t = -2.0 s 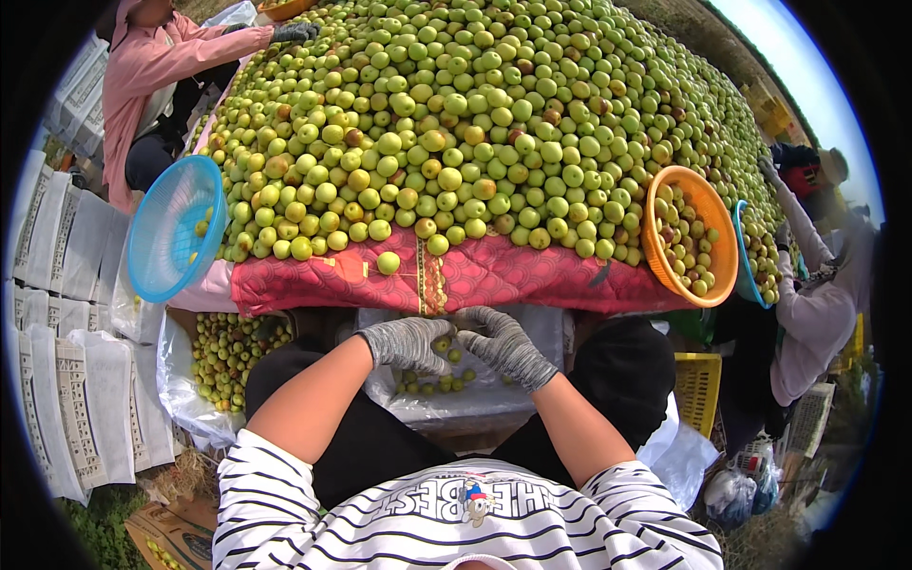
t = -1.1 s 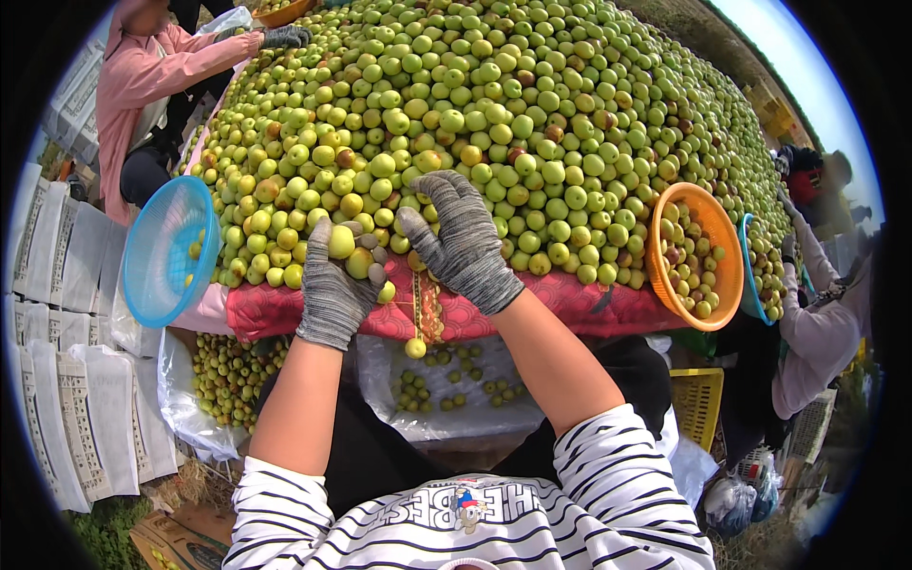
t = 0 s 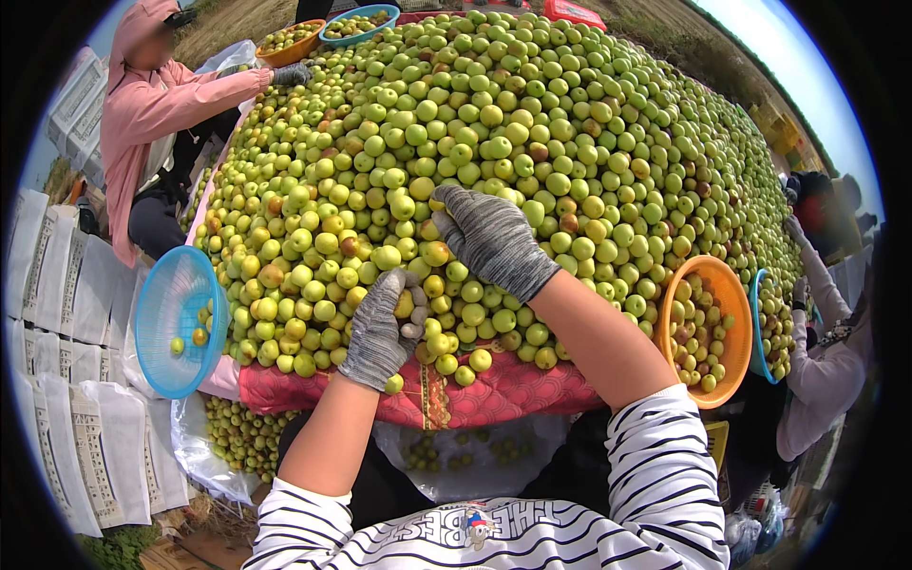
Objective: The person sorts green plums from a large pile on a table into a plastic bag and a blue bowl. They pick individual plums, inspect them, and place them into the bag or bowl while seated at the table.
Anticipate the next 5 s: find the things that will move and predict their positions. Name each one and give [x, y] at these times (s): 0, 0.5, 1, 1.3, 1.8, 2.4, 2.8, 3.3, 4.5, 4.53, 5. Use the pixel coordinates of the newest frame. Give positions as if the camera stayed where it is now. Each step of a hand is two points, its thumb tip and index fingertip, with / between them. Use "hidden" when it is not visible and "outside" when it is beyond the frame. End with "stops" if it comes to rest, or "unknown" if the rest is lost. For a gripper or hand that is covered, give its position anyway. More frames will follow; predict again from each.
yellow plum: [403, 304] [383, 311] [381, 325] hidden hidden hidden hidden hidden hidden hidden hidden
red-blushed plum: hidden hidden [410, 248] [380, 304] hidden hidden hidden hidden hidden hidden hidden
left hand: [392, 270]/[412, 274] [385, 292]/[386, 279] [375, 289]/[395, 276] [387, 311]/[381, 295] [213, 342]/[198, 332] [391, 210]/[377, 179] [493, 103]/[504, 83] [473, 122]/[483, 101] [411, 269]/[391, 251] [411, 270]/[391, 251] [399, 258]/[377, 235]
right hand: [443, 208]/[450, 192] [472, 142]/[485, 118] [413, 274]/[405, 231] [389, 339]/[378, 286] [500, 373]/[495, 329] [582, 119]/[598, 100] [567, 119]/[591, 99] [508, 127]/[520, 108] [535, 169]/[536, 139] [535, 170]/[536, 140] [437, 127]/[450, 111]

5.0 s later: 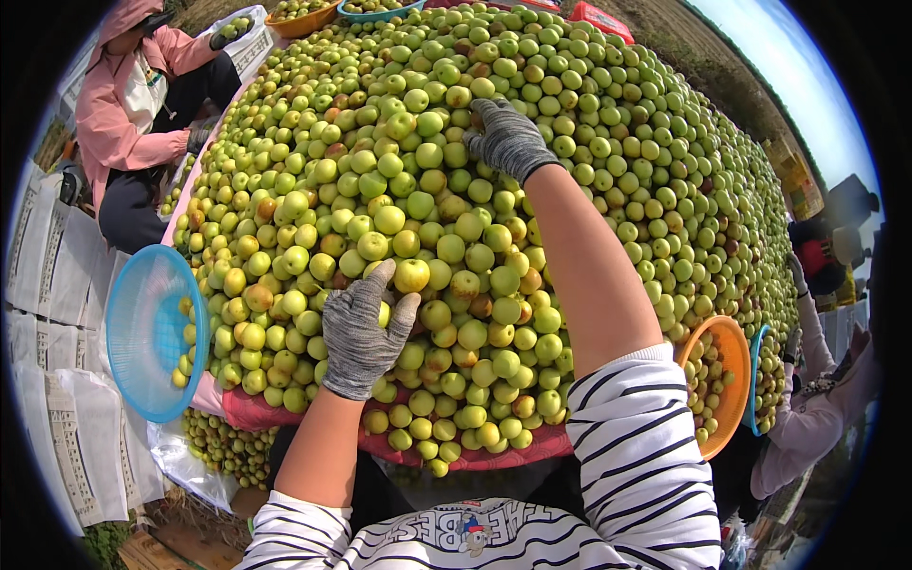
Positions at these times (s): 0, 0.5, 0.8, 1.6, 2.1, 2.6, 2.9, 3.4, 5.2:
pale green plum: [382, 313] [367, 312] [368, 311] [358, 311] hidden hidden hidden hidden hidden
yellow plum: hidden hidden hidden hidden hidden [405, 269] [205, 452] hidden hidden
brown-spotted yellow plums: hidden hidden hidden hidden hidden [559, 453] [498, 492] [485, 488] [190, 354]
left hand: [413, 296]/[389, 267] [392, 294]/[382, 274] [396, 292]/[384, 274] [387, 291]/[361, 252] [357, 316]/[355, 297] [406, 298]/[369, 255] [224, 452]/[184, 426] [472, 499]/[478, 469] [174, 353]/[176, 333]
right hand: [467, 135]/[483, 118] [527, 97]/[548, 91] [477, 96]/[479, 77] [418, 219]/[419, 186] [459, 200]/[447, 166] [576, 446]/[567, 415] [514, 480]/[499, 462] [501, 474]/[477, 459] [480, 464]/[457, 469]

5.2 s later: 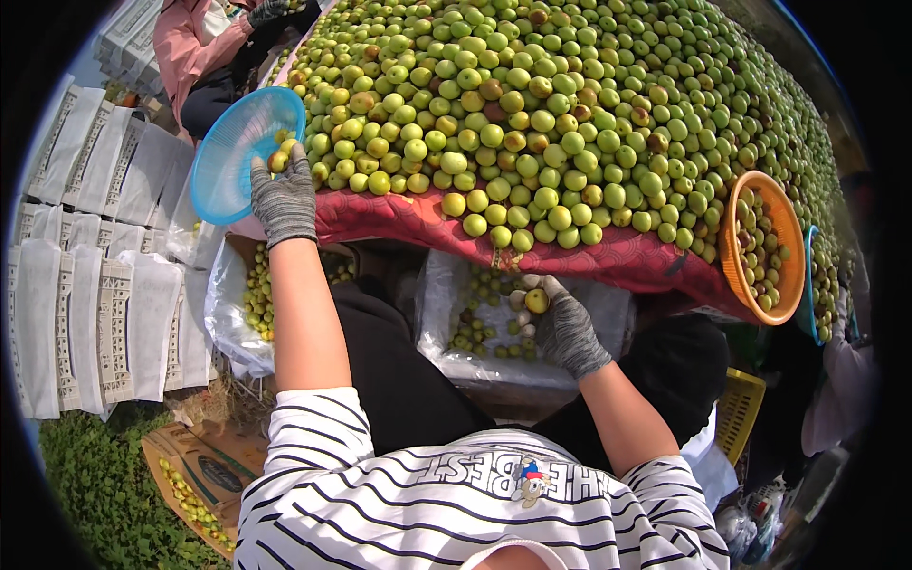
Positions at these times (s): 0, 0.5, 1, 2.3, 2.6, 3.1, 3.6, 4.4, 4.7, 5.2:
yellow-green plum: [536, 301] [474, 312] hidden hidden hidden hidden hidden hidden hidden hidden
handful of green plums: hidden hidden hidden hidden hidden hidden [527, 223] [537, 267] [522, 319] hidden
left hand: [270, 146]/[272, 143] [476, 308]/[479, 282] [466, 268]/[451, 214] [488, 212]/[476, 173] [495, 206]/[489, 180] [345, 229]/[321, 187] [524, 251]/[502, 178] [532, 308]/[540, 234] [513, 309]/[524, 269] [521, 144]/[517, 109]
right hand: [550, 274]/[527, 282] [504, 290]/[469, 285] [564, 260]/[591, 212] [552, 240]/[574, 207] [545, 250]/[564, 215] [561, 258]/[594, 218] [556, 234]/[577, 202] [567, 249]/[553, 234] [550, 266]/[554, 254] [531, 165]/[536, 144]

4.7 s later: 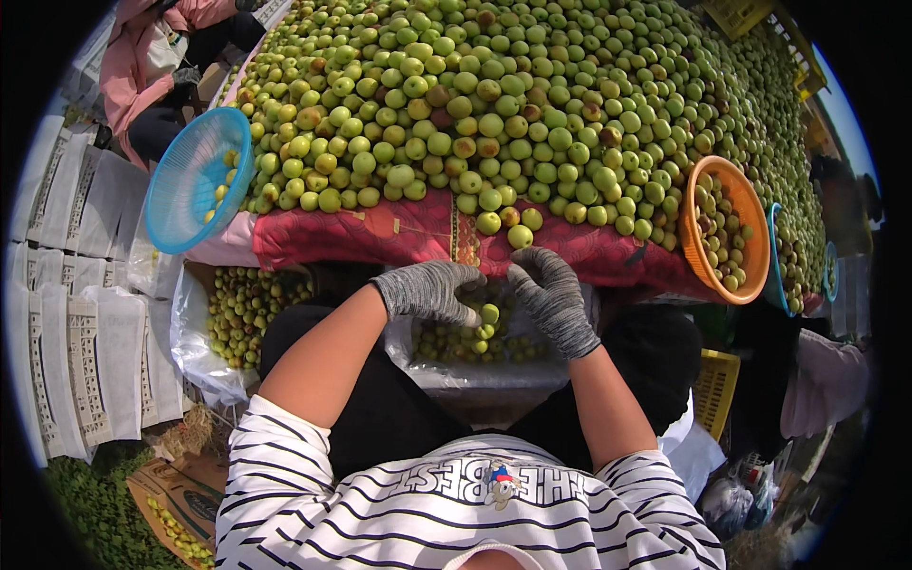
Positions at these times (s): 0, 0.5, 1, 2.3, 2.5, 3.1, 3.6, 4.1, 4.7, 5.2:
orange-yellow plum: hidden hidden [484, 160] [403, 171] [400, 181] hidden hidden hidden hidden hidden
green plum: hidden hidden hidden hidden hidden [557, 141] [424, 159] [192, 203] hidden hidden
left hand: [474, 316]/[482, 274] [471, 148]/[465, 113] [481, 184]/[483, 147] [399, 123]/[408, 130] [404, 135]/[408, 135] [193, 180]/[218, 162] [392, 151]/[427, 149] [172, 198]/[191, 184] [422, 122]/[433, 121] [459, 116]/[467, 114]
right hand: [508, 269]/[511, 256] [482, 169]/[486, 147] [470, 164]/[483, 150] [460, 164]/[465, 132] [497, 170]/[506, 145] [568, 153]/[573, 134] [421, 175]/[435, 130] [566, 228]/[579, 190] [625, 33]/[643, 19] [597, 35]/[615, 38]

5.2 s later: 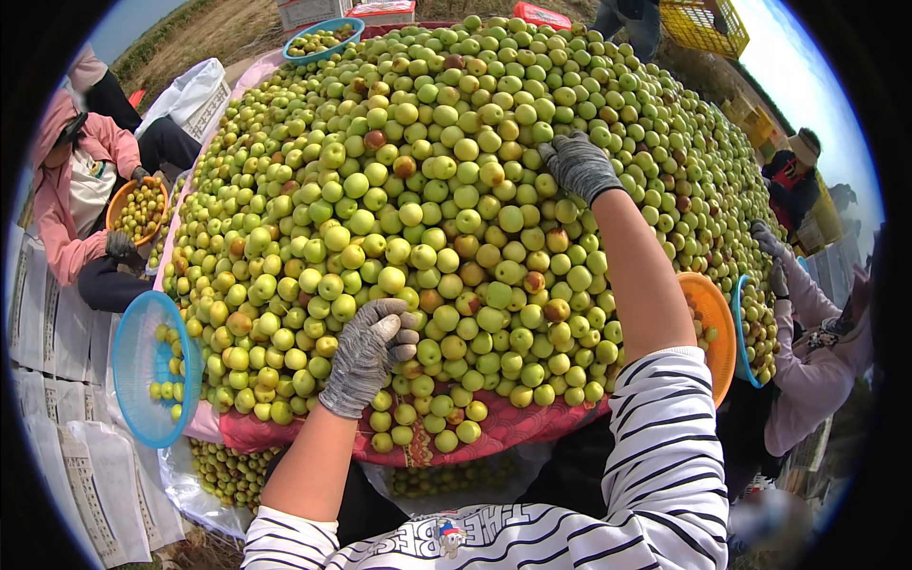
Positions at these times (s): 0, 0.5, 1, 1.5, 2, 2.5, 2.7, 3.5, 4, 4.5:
handful of yellow plums: hidden [400, 305] [381, 324] [382, 315] [372, 321] [161, 337] [164, 353] [169, 367] stops
yellow-green plum: hidden hidden hidden hidden hidden [557, 237] [426, 403] [362, 539] [408, 491] hidden
left hand: [389, 318]/[398, 308] [374, 296]/[405, 282] [362, 289]/[385, 290] [350, 292]/[386, 265] [339, 296]/[371, 273] [172, 334]/[152, 328] [172, 365]/[149, 356] [374, 557]/[346, 529] [415, 501]/[406, 482] [431, 449]/[391, 385]
right hand: [539, 150]/[560, 144] [405, 288]/[413, 231] [477, 120]/[503, 113] [470, 244]/[479, 217] [593, 196]/[603, 172] [550, 246]/[559, 221] [419, 420]/[426, 388] [361, 495]/[325, 488] [521, 426]/[527, 407] [459, 436]/[479, 381]

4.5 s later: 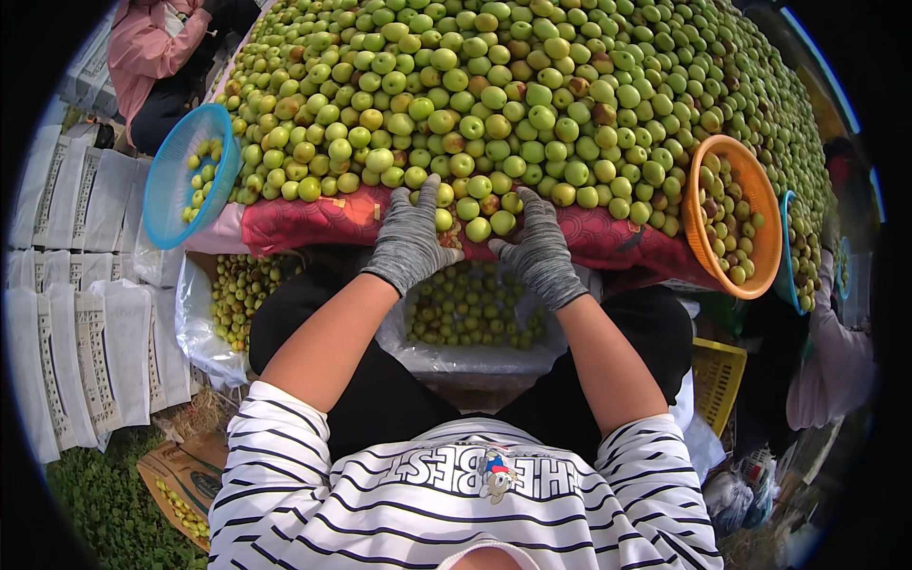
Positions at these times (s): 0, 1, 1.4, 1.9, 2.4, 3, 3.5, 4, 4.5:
handful of green plums: [477, 214] [461, 313] hidden hidden hidden hidden hidden hidden hidden
handful of green plums: hidden hidden hidden hidden hidden hidden hidden [474, 170] [486, 221]
left hand: [459, 257]/[428, 178] [459, 346]/[463, 283] [380, 209]/[381, 176] [368, 206]/[366, 175] [373, 203]/[369, 173] [389, 217]/[386, 182] [444, 225]/[433, 189] [470, 210]/[443, 148] [492, 269]/[490, 200]
right hand: [492, 245]/[520, 189] [481, 296]/[465, 289] [427, 336]/[420, 316] [508, 324]/[505, 298] [430, 326]/[431, 301] [467, 330]/[462, 312] [468, 277]/[470, 275] [480, 204]/[511, 141] [493, 221]/[489, 199]

